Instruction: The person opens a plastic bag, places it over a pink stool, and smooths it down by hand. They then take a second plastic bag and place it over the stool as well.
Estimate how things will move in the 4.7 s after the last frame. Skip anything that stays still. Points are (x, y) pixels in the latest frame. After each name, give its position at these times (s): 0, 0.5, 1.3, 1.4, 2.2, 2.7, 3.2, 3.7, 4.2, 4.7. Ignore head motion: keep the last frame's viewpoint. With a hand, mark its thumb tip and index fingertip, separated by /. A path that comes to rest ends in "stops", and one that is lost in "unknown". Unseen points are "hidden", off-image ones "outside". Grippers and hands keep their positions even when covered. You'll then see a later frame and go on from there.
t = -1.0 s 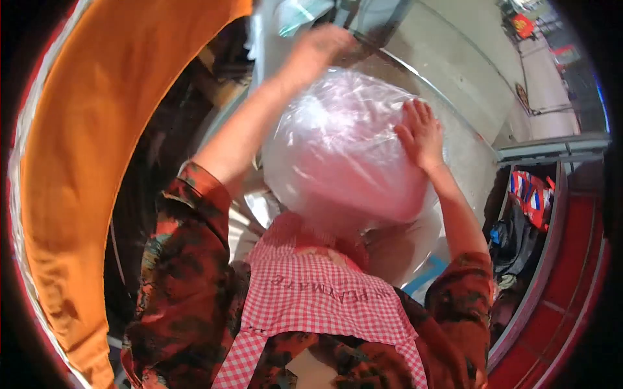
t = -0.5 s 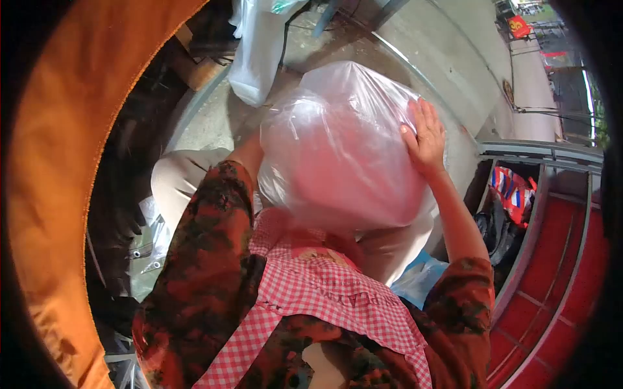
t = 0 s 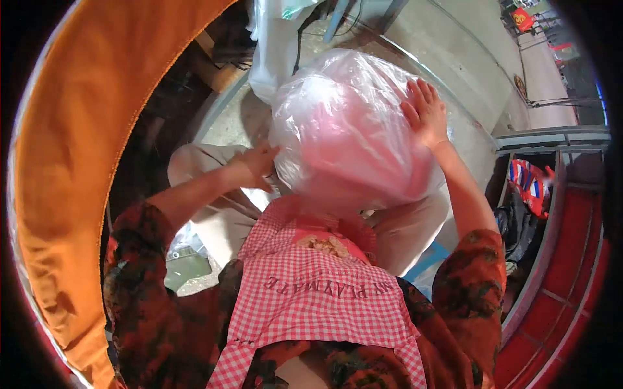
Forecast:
clear crinkled plastic bag: (352, 131) (355, 128) (361, 124) (361, 125) (369, 127) stops
clear plastic bag with green print: hidden hidden hidden hidden (251, 92) (189, 168) (216, 207) (223, 196) (222, 163) (242, 187)
left hand: (276, 178)/(280, 154) (291, 185)/(290, 170) (284, 71)/(281, 68) (265, 63)/(258, 65) (241, 143)/(239, 150) (163, 172)/(167, 184) (262, 276)/(259, 276) (264, 284)/(252, 268) (202, 216)/(217, 211) (200, 204)/(206, 169)
right hand: (403, 105)/(412, 82) (405, 105)/(416, 82) (405, 105)/(416, 84) (405, 107)/(415, 84) (406, 108)/(412, 84) (367, 87)/(369, 67) (238, 182)/(238, 176) (257, 206)/(264, 196) outside (237, 258)/(239, 247)

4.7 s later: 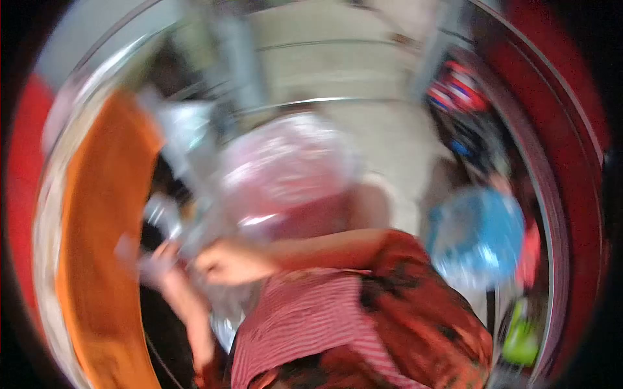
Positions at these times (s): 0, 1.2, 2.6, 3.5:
clear plastic bag with green print: (195, 238) (231, 253) (190, 209) (160, 73)
left hand: (178, 253)/(176, 239) (199, 257)/(191, 255) (146, 313)/(149, 319) unknown
right hand: (214, 282)/(213, 275) (229, 270)/(230, 267) (235, 57)/(251, 62) outside

